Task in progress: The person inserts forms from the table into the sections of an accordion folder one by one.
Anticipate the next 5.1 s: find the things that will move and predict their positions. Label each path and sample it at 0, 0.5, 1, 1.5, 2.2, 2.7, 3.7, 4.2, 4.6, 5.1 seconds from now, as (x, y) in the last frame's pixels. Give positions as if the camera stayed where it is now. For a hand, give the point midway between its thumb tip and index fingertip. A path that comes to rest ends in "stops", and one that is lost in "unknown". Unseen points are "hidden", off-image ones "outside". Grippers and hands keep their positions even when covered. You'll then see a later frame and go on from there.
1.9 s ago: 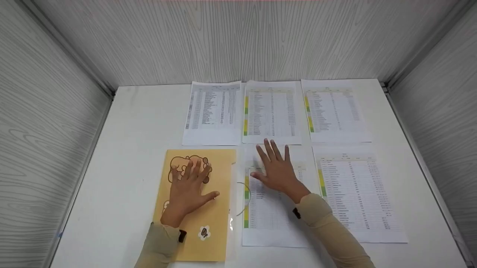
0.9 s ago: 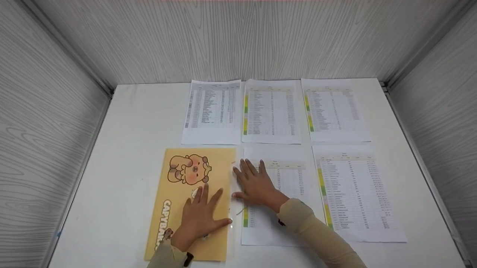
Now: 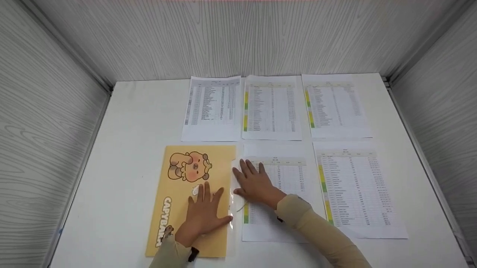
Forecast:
left hand: (223, 198) (220, 197) (207, 195) (195, 191) (179, 188) (181, 195) (157, 193) (163, 195) stops

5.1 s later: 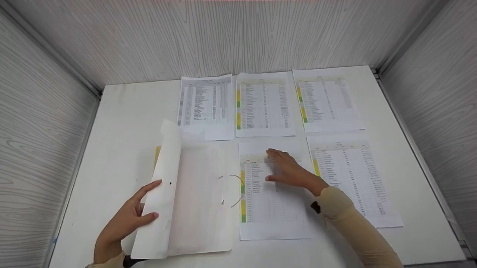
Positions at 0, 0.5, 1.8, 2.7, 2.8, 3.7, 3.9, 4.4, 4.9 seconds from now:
right hand: (263, 161) (285, 157) (290, 158) (290, 157) (291, 157) (291, 164) (291, 164) (296, 162) (292, 165)

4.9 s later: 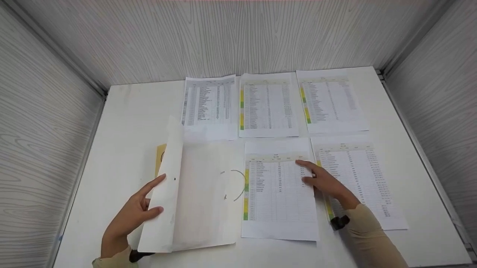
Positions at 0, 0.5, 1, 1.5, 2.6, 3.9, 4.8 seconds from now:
printed form with yellow-green margin: (278, 187) (286, 185) (294, 177) (278, 167) (230, 180) (210, 181) (202, 182)
right hand: (295, 166) (305, 159) (317, 150) (304, 141) (252, 144) (226, 147) (214, 165)

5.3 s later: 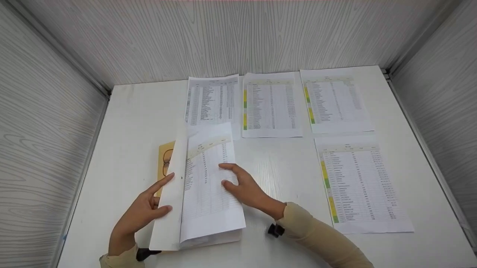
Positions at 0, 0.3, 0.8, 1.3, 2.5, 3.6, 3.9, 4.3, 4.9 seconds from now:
right hand: (217, 169) (218, 169) (216, 171) (215, 171) (215, 176) (213, 176) (209, 175) (213, 170) (208, 169)

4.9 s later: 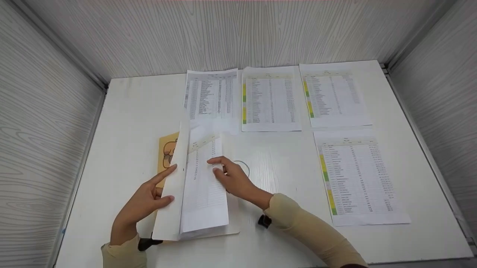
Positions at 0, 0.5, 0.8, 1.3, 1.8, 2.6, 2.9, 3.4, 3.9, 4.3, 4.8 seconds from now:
right hand: (208, 162) (200, 163) (206, 162) (201, 170) (204, 162) (204, 159) (210, 157) (202, 164) (203, 164) (196, 166) (203, 157)

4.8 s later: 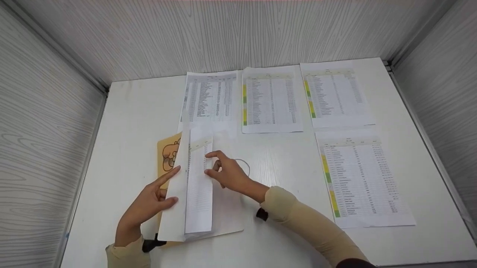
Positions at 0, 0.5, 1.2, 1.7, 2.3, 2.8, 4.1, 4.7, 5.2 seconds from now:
right hand: (202, 161) (201, 164) (199, 166) (198, 166) (202, 167) (235, 164) (352, 155) (375, 159) (376, 164)

